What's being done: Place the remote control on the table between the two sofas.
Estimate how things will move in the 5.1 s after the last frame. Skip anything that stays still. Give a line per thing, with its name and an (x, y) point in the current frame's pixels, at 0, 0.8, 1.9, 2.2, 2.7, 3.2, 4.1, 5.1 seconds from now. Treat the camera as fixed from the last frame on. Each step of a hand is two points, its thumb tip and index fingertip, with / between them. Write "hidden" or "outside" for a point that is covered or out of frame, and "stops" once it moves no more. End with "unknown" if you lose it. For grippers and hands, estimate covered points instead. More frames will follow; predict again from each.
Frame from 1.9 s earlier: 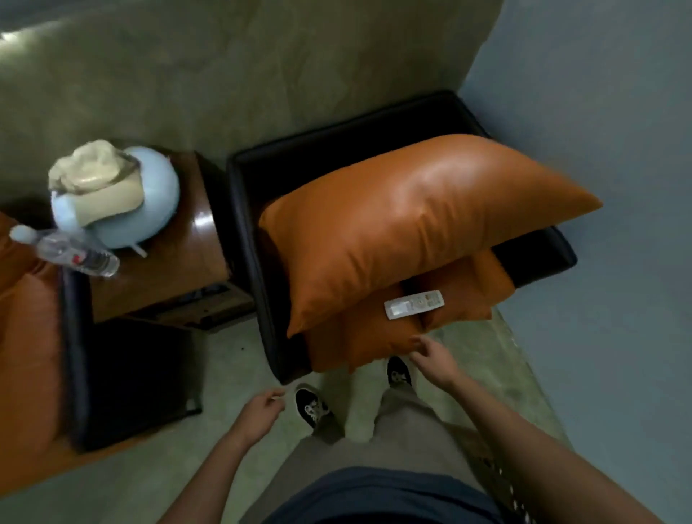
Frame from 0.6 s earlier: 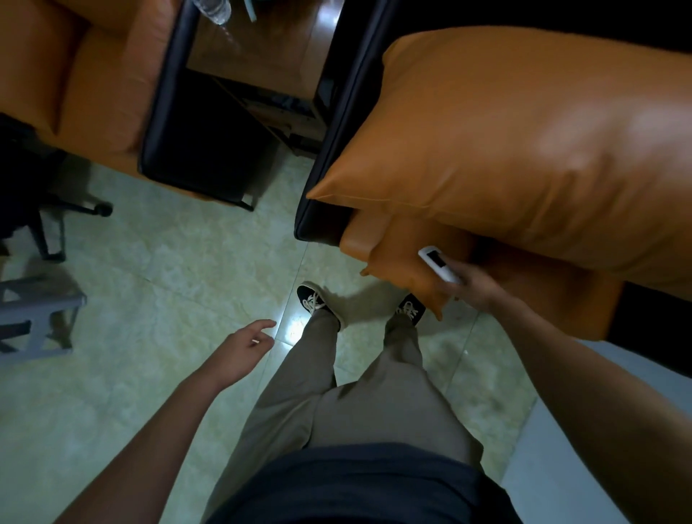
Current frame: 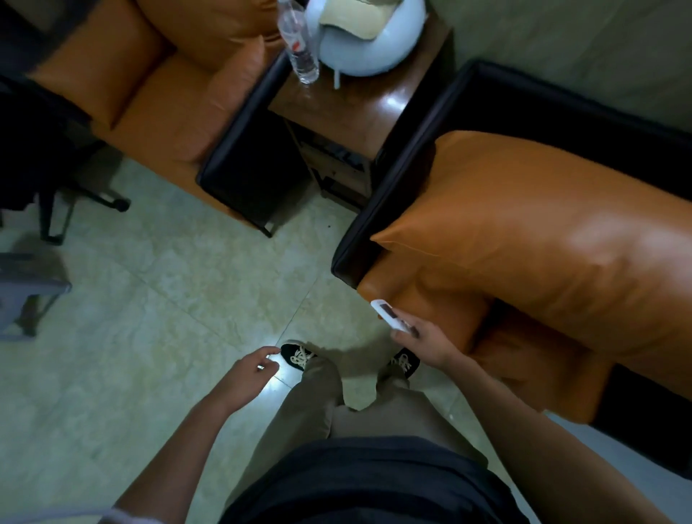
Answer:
white remote control: (394, 319) (253, 277) (245, 117) (255, 100) (285, 89) (302, 97) (306, 90) (306, 92)
left hand: (276, 366)/(282, 354) (159, 395)/(168, 387) (225, 101)/(232, 100) (247, 93)/(259, 90) (268, 81)/(275, 70) (283, 88)/(285, 81) (284, 99)/(283, 82) (211, 145)/(226, 141)
right hand: (392, 331)/(390, 309) (248, 290)/(260, 269) (241, 132)/(260, 104) (246, 110)/(265, 82) (299, 105)/(311, 100) (319, 104)/(334, 102) (322, 92)/(331, 99) (276, 180)/(281, 181)

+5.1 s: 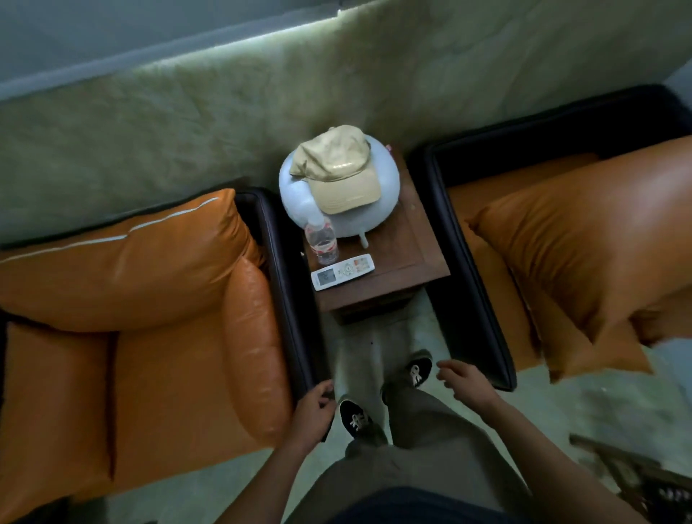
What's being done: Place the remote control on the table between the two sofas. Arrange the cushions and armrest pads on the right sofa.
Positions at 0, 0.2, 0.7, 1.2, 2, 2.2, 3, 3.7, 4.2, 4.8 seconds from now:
left hand: (333, 401)/(334, 381) (348, 410)/(355, 396) (464, 419)/(470, 408) outside outside/(685, 387) outside/(679, 376) outside/(674, 321) (632, 335)/(622, 319) (636, 335)/(628, 321) (675, 341)/(684, 322)
right hand: (443, 373)/(435, 368) (490, 390)/(483, 380) (615, 491)/(601, 477) outside outside outside outside (660, 315)/(646, 308) (669, 322)/(652, 309) outside

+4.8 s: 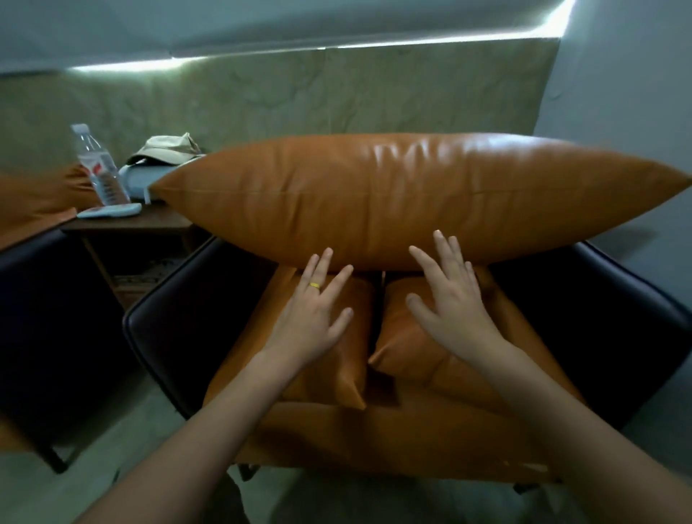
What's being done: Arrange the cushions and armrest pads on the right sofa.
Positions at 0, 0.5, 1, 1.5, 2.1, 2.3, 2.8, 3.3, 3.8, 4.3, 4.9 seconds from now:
large orange leather cushion: (405, 198) (398, 193) (385, 193) (390, 208) (390, 218) (388, 222) (386, 214) (387, 218) (389, 210) stops
small orange armrest pad: (324, 335) (324, 335) (324, 335) (324, 335) (324, 335) (324, 335) (324, 335) (324, 335) (324, 335) (324, 335) (324, 301)
left hand: (353, 306)/(348, 262) (370, 213)/(359, 166) (366, 174)/(355, 150) (371, 181)/(362, 167) (372, 162)/(369, 163) (372, 168)/(368, 170) (353, 182)/(345, 173) (334, 166)/(323, 159) (342, 202)/(320, 190) (349, 264)/(314, 252) (327, 273)/(294, 263)
right hand: (409, 292)/(411, 246) (418, 208)/(426, 165) (398, 168)/(403, 151) (402, 182)/(403, 169) (398, 162)/(400, 164) (397, 171)/(399, 173) (411, 185)/(415, 175) (441, 160)/(452, 151) (419, 216)/(442, 201) (365, 271)/(377, 261) (336, 286)/(357, 273)

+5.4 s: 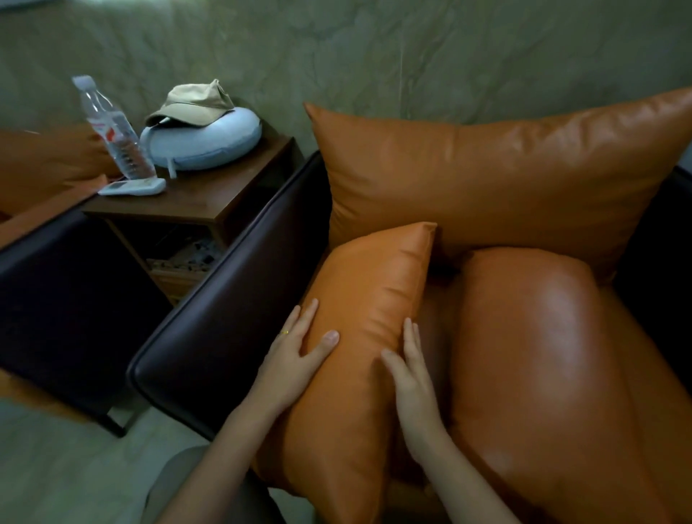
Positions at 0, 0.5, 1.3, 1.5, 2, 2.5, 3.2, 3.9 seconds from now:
small orange armrest pad: (357, 351) (305, 327) (315, 306) (311, 312) (299, 306) (302, 304) (292, 291) (292, 291)
small orange armrest pad: (546, 373) (546, 373) (546, 373) (546, 373) (546, 373) (546, 373) (588, 389) outside
left hand: (338, 328)/(318, 294) (287, 449)/(238, 358) (293, 394)/(272, 342) (264, 380)/(249, 341) (261, 376)/(228, 331) (261, 348)/(250, 312) (504, 370)/(489, 355) outside
right hand: (380, 342)/(407, 312) (301, 345)/(335, 300) (334, 322)/(360, 303) (313, 353)/(347, 309) (291, 364)/(332, 317) (299, 358)/(328, 314) (580, 362)/(590, 323) outside

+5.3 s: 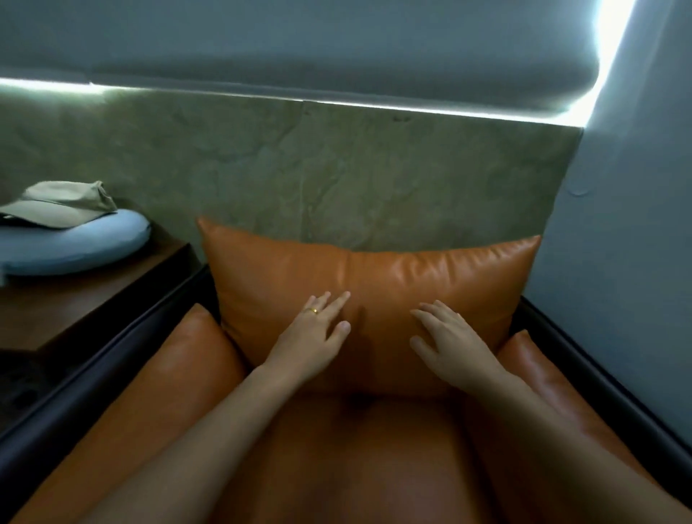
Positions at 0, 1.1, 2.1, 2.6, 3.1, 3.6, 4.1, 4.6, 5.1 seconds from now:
large orange leather cushion: (368, 316) (379, 316) (351, 314) (362, 317) (378, 321) (381, 319) (359, 313) (358, 299) (359, 304)
left hand: (347, 321)/(348, 289) (279, 260)/(269, 246) (441, 324)/(440, 291) (290, 294)/(274, 267) (250, 289)/(238, 252) (245, 259)/(225, 237) (339, 347)/(303, 309) (334, 336)/(300, 307) outside/(288, 496)
right hand: (411, 331)/(412, 303) (508, 274)/(520, 258) (482, 295)/(498, 273) (432, 283)/(446, 263) (377, 289)/(389, 272) (296, 324)/(301, 294) (408, 337)/(440, 312) (406, 327)/(434, 308) (370, 517)/(379, 476)

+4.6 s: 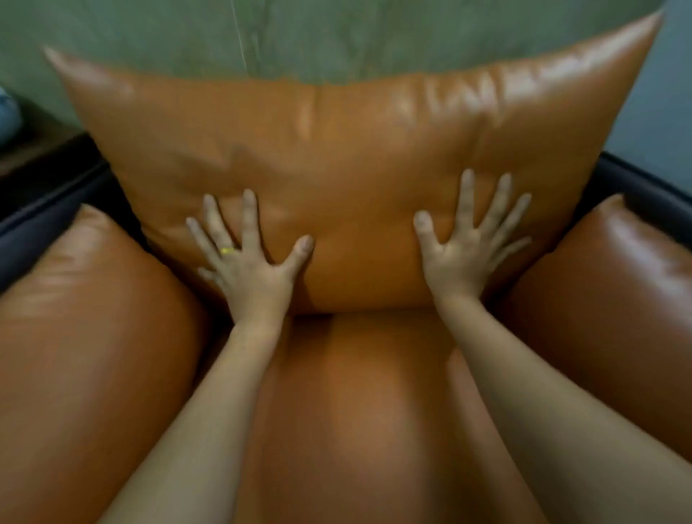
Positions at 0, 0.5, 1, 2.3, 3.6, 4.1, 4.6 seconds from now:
small orange armrest pad: (92, 367) (92, 367) (92, 367) outside outside outside outside
left hand: (308, 238)/(248, 197) outside/(260, 464) outside/(240, 523) outside outside outside (381, 488)/(364, 390)
right hand: (421, 212)/(466, 178) (380, 486)/(390, 424) outside/(393, 496) outside outside outside outside/(682, 490)

